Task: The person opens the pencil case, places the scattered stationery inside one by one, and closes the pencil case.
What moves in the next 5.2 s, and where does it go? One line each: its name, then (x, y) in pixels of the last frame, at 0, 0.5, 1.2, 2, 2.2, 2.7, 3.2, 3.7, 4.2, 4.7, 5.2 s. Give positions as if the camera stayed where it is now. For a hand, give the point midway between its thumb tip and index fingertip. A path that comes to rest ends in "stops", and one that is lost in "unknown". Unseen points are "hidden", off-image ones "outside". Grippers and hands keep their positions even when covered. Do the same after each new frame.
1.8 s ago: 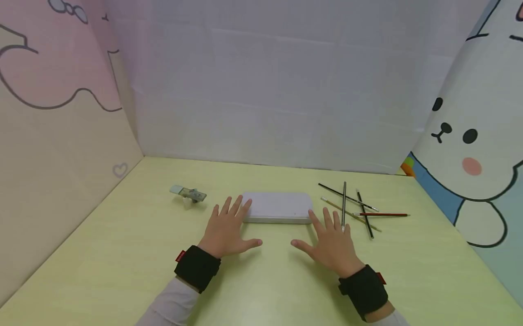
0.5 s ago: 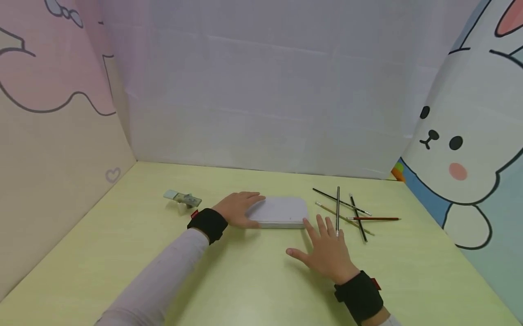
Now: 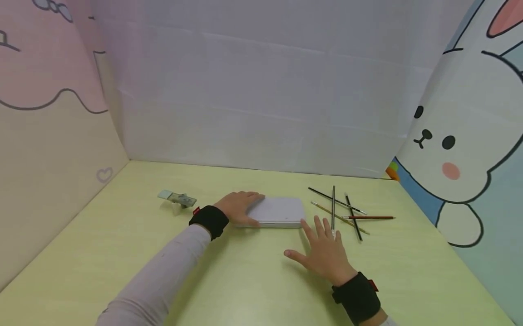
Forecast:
white plastic pencil case: (271, 211) (270, 211) (268, 212) (270, 204) (270, 204) (270, 202) (271, 202) (272, 197) (273, 196) stops

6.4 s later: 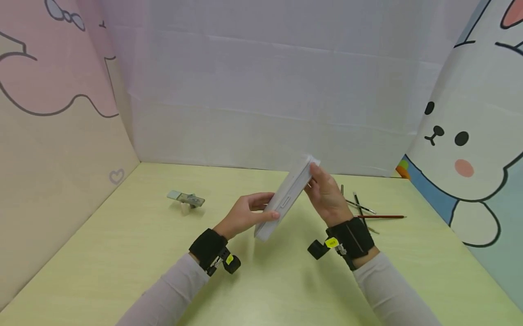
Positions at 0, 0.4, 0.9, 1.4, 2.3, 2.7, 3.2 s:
white plastic pencil case: (287, 197) (287, 205) (289, 205) (290, 205) (293, 209) stops
left hand: (277, 205) (278, 213) (273, 223) (272, 225) (274, 229) stops
right hand: (304, 163) (303, 169) (304, 169) (307, 170) (309, 174) (310, 177) (309, 179)

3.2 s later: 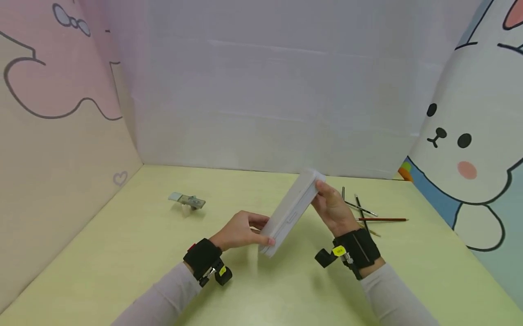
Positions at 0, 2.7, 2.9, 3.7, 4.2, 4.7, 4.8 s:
white plastic pencil case: (292, 212) (294, 201) (295, 204) (297, 200) (293, 198) (291, 200) (289, 200)
left hand: (272, 233) (256, 198) (256, 197) (256, 198) (259, 204) stops

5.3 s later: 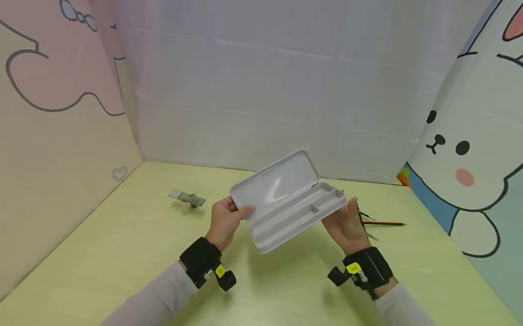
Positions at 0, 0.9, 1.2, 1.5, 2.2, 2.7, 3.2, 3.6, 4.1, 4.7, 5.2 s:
white plastic pencil case: (286, 201) (283, 208) (282, 206) (281, 208) (276, 209) stops
left hand: (250, 203) (249, 192) (251, 189) (253, 191) (250, 195) (248, 194) (249, 192) (247, 186) stops
right hand: (337, 187) (310, 191) (309, 193) (307, 195) (301, 197) (298, 197) (302, 196) (321, 196) (343, 202) (347, 203) (344, 209)

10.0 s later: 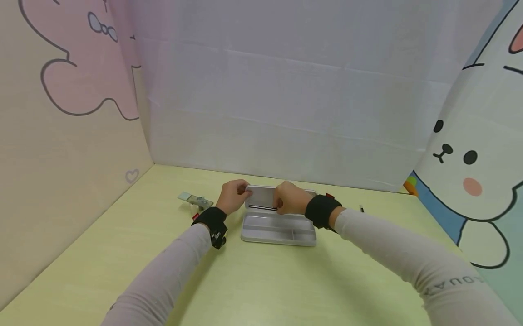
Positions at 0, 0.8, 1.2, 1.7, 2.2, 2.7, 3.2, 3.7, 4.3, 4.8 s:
black and silver striped pencil: (277, 209) (274, 221) (272, 219) (272, 219) (273, 220) stops
right hand: (275, 211) (272, 221) (271, 219) (271, 219) (273, 218) (279, 207) (300, 189) (326, 184) (346, 198) (346, 211)

